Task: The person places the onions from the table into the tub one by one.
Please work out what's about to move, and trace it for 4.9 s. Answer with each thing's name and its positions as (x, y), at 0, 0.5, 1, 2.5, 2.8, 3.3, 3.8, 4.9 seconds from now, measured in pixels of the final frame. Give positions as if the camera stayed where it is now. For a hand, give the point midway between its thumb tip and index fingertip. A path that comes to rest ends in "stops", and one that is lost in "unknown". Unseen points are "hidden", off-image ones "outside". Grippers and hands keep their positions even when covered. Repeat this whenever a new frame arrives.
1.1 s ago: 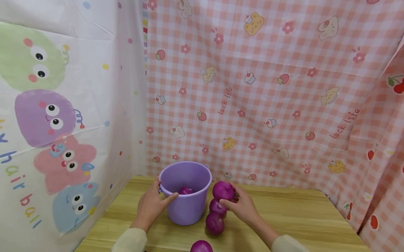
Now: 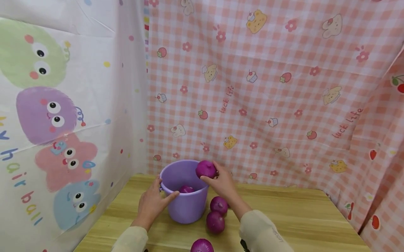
purple onion: (206, 170) (198, 180) hidden hidden hidden hidden hidden hidden
right hand: (206, 166) (202, 168) (203, 168) (214, 190) (212, 197) (208, 212) (207, 225) (203, 238)

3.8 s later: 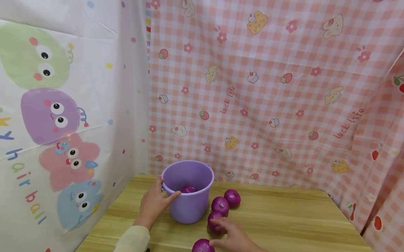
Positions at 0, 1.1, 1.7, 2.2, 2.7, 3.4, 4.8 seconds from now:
purple onion: (203, 246) (203, 246) (203, 246) (202, 246) (200, 246) (200, 237) (210, 179)
right hand: (208, 226) (204, 238) (202, 241) (201, 241) (200, 241) (199, 229) (211, 174)

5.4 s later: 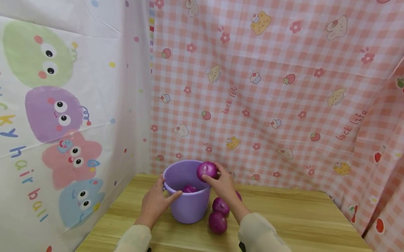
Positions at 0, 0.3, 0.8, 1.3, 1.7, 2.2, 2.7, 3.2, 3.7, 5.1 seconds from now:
purple onion: (207, 172) (201, 173) (199, 186) stops
right hand: (207, 166) (201, 167) (204, 168) (209, 168) (214, 170) (219, 179) (221, 189) (223, 199) (221, 209) (219, 215)

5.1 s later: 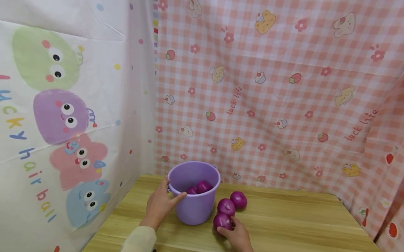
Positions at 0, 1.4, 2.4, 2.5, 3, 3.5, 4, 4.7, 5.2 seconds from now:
purple onion: (222, 223) (231, 212) (236, 183) (235, 181) (223, 175) (209, 177) hidden hidden hidden
right hand: (224, 217) (229, 205) (234, 177) (233, 176) (220, 170) (208, 171) (207, 169) (220, 169) (227, 180)

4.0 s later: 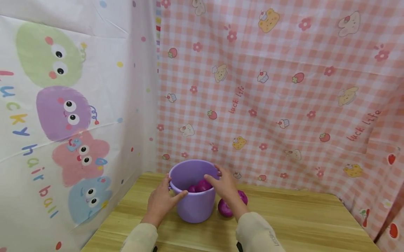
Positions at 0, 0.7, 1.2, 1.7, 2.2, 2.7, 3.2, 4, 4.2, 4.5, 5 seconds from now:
purple onion: (225, 208) (225, 208) (225, 208) (225, 208) (226, 207) (226, 205) (224, 206) (223, 206) (222, 206) (224, 200) (232, 189)
right hand: (209, 168) (221, 168) (228, 179) (228, 191) (228, 197) (227, 200) (226, 201) (223, 202) (222, 201) (223, 195) (229, 186)

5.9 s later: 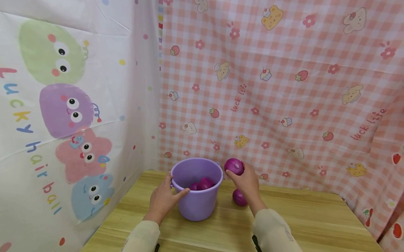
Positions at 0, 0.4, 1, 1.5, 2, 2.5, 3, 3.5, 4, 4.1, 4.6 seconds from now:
purple onion: (234, 167) (224, 165) (205, 166) (188, 182) stops
right hand: (231, 165) (221, 161) (205, 162) (209, 160) (218, 159) (232, 164) (243, 174) (245, 187) (243, 191) stops

